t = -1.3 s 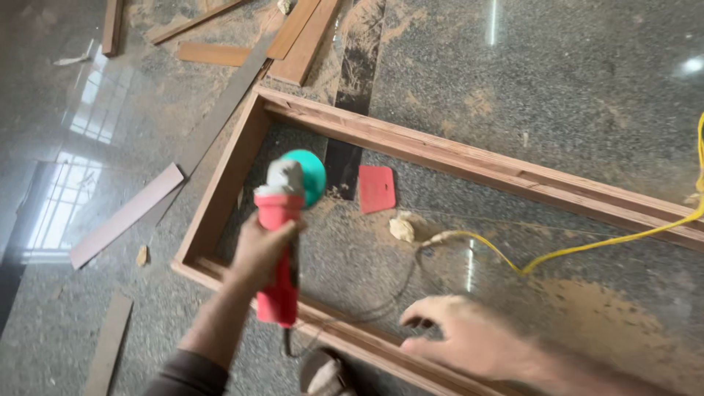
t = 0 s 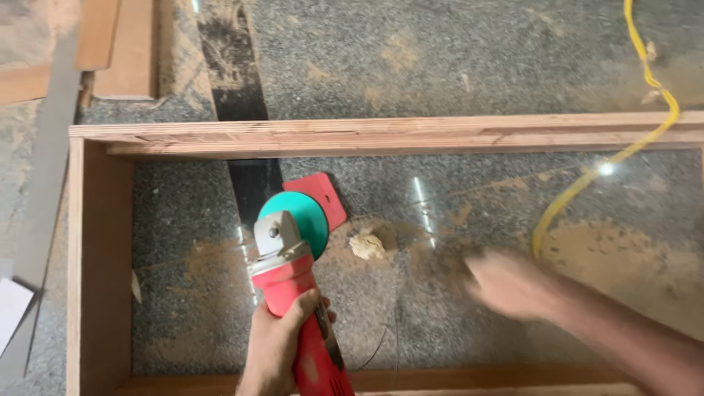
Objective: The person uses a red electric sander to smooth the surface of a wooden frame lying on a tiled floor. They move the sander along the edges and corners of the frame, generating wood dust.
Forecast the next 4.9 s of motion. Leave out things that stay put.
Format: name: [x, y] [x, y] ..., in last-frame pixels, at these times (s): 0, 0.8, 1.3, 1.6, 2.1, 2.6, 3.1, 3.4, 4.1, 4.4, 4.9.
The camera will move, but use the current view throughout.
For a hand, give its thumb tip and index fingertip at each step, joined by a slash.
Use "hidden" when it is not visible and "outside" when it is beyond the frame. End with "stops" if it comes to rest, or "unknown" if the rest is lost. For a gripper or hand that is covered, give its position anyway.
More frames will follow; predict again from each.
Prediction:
red electric sander with teal disc: [293, 288] [319, 245] [320, 238] [325, 235] [338, 230] [337, 229] [359, 229] [341, 228] [377, 228] [318, 226] [390, 230]
left hand: [312, 290]/[313, 291] [342, 245]/[327, 237] [335, 240]/[330, 235] [340, 233]/[335, 227] [353, 232]/[345, 225] [354, 231]/[345, 223] [377, 233]/[365, 222] [358, 229]/[350, 223] [395, 230]/[381, 219] [336, 224]/[329, 219] [409, 235]/[395, 221]
right hand: [467, 284]/[486, 281] [345, 273]/[318, 305] [333, 268]/[318, 283] [339, 264]/[324, 278] [355, 257]/[331, 276] [357, 261]/[336, 276] [377, 260]/[353, 275] [358, 256]/[338, 275] [395, 259]/[370, 275] [339, 254]/[322, 276] [408, 263]/[385, 265]

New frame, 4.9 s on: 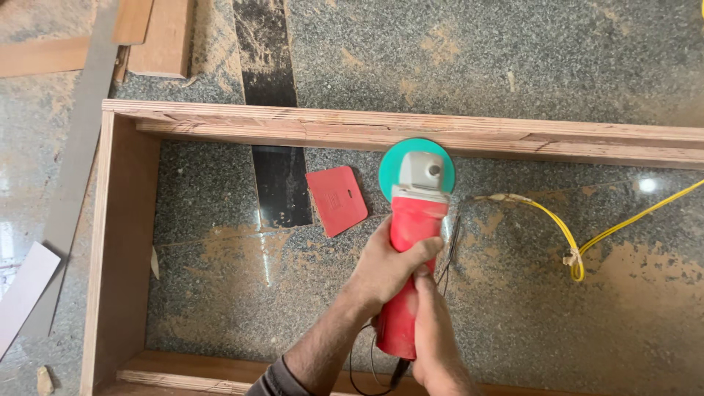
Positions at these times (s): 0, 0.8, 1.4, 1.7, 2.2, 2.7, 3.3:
red electric sander with teal disc: [415, 234] [410, 230] [386, 247] [391, 253] [433, 262] [415, 236] [465, 239]
yellow power cord: [577, 262] [577, 262] [613, 253] [662, 276] [699, 284] stops
left hand: [437, 243]/[421, 226] [435, 237]/[418, 225] [410, 258]/[400, 248] [413, 268]/[404, 256] [459, 271]/[444, 249] [443, 243]/[429, 230] [498, 247]/[476, 229]
right hand: [430, 271]/[405, 269] [426, 265]/[397, 283] [552, 301]/[540, 303] [675, 379]/[665, 374] [472, 290]/[440, 284] [428, 279]/[401, 296] [478, 282]/[447, 279]

